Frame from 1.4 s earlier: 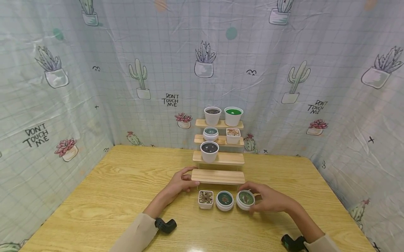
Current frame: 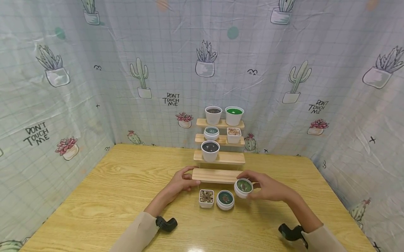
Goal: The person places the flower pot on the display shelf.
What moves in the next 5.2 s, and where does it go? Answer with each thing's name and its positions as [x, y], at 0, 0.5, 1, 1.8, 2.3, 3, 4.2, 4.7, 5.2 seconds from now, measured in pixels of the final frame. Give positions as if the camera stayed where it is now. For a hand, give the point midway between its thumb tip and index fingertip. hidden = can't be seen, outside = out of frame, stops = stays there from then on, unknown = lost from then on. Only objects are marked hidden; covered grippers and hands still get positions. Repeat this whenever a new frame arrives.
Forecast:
round white pot with olive green top: [244, 188] [242, 179] [240, 170] [237, 157] [236, 154] stops
right hand: [240, 188] [238, 180] [237, 170] [234, 156] [234, 153] stops

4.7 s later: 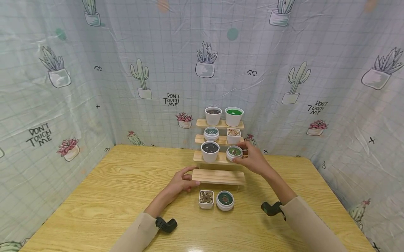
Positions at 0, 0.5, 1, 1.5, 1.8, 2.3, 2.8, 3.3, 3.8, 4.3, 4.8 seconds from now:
right hand: [234, 153] [234, 153] [235, 153] [241, 153] [245, 157] [240, 171] [230, 186] [226, 193] [223, 197] [222, 201] [221, 202]

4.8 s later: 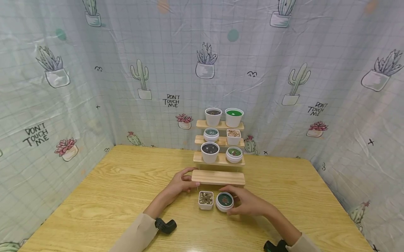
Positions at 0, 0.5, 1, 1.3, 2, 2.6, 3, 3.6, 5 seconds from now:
round white pot with dark teal top: [225, 202] [225, 203] [224, 203] [224, 202] [221, 193] [213, 182] [211, 178] [211, 174] [209, 173]
right hand: [221, 203] [221, 205] [220, 205] [220, 204] [216, 194] [210, 182] [209, 178] [208, 175] [209, 174]

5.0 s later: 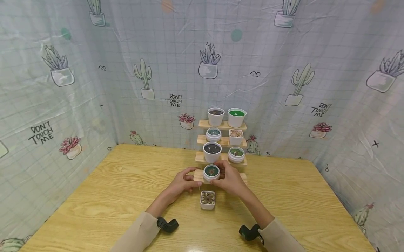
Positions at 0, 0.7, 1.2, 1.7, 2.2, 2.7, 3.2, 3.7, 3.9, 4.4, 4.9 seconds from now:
right hand: [211, 174] [211, 174] [212, 173] [216, 175] [218, 181] [216, 190] [215, 194] [213, 195] [212, 196] [210, 197] [202, 200]

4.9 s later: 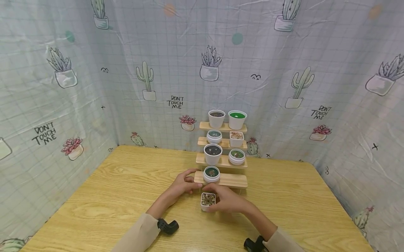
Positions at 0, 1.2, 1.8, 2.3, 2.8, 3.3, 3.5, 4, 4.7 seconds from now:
square white pot with brown pebbles: [208, 202] [209, 201] [209, 202] [211, 200] [214, 198] [217, 196] [219, 194] [223, 191] [233, 181]
right hand: [203, 200] [203, 202] [203, 203] [206, 201] [208, 199] [211, 196] [213, 194] [217, 192] [227, 181]

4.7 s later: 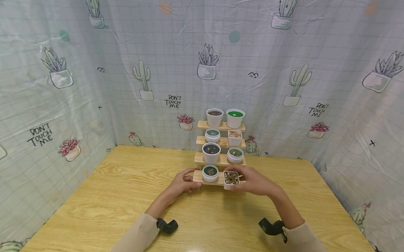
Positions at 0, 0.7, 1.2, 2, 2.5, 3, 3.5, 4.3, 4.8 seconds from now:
square white pot with brown pebbles: [231, 180] [237, 174] stops
right hand: [226, 180] [233, 173] [233, 173] stops

